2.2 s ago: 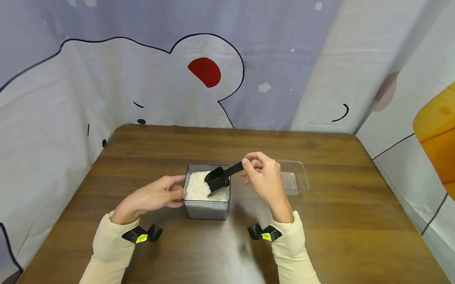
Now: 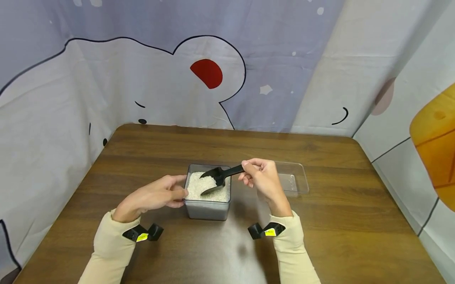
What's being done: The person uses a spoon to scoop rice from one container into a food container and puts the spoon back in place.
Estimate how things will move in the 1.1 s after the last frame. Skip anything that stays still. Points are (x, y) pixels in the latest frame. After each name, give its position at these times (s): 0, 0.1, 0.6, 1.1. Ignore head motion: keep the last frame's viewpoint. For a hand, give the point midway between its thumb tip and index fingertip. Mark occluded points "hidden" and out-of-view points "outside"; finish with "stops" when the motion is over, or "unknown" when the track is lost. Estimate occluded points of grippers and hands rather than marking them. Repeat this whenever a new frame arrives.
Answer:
black plastic scoop: (221, 175) (222, 175) (227, 171) (232, 169)
right hand: (239, 165) (241, 165) (247, 163) (252, 161)

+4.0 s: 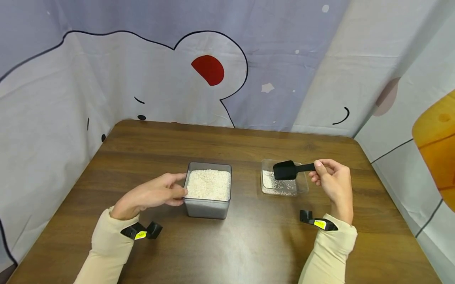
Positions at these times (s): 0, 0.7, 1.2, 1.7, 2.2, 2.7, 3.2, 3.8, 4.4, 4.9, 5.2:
black plastic scoop: (294, 170) (281, 162) (252, 164) (230, 171) (222, 176) (217, 179) (216, 179) (219, 177) (226, 173) (227, 171) (229, 171)
right hand: (310, 163) (304, 156) (274, 156) (247, 160) (232, 165) (227, 167) (229, 168) (237, 166) (246, 163) stops

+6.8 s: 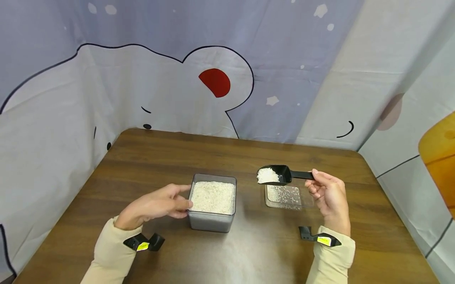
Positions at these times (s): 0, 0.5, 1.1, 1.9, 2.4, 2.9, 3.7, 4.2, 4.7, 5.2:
black plastic scoop: (287, 174) (307, 178) (317, 186) (317, 188) (317, 187) (316, 187) (306, 179) (284, 177) (258, 179) (239, 183)
right hand: (307, 172) (328, 178) (339, 187) (337, 186) (337, 184) (335, 184) (327, 180) (305, 173) (278, 172) (260, 171)

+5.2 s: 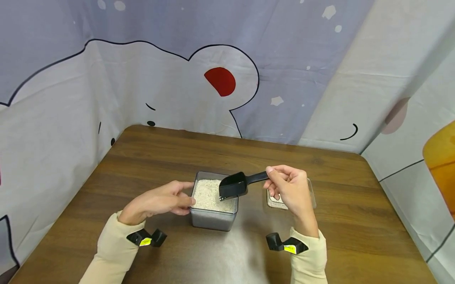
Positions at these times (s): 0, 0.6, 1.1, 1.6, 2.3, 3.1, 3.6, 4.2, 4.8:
black plastic scoop: (242, 182) (233, 185) (227, 188) (219, 190) (220, 190) (224, 186) (231, 183) (235, 181) (240, 178)
right hand: (263, 171) (249, 174) (240, 176) (232, 180) (234, 180) (243, 178) (252, 176) (256, 175) (261, 173)

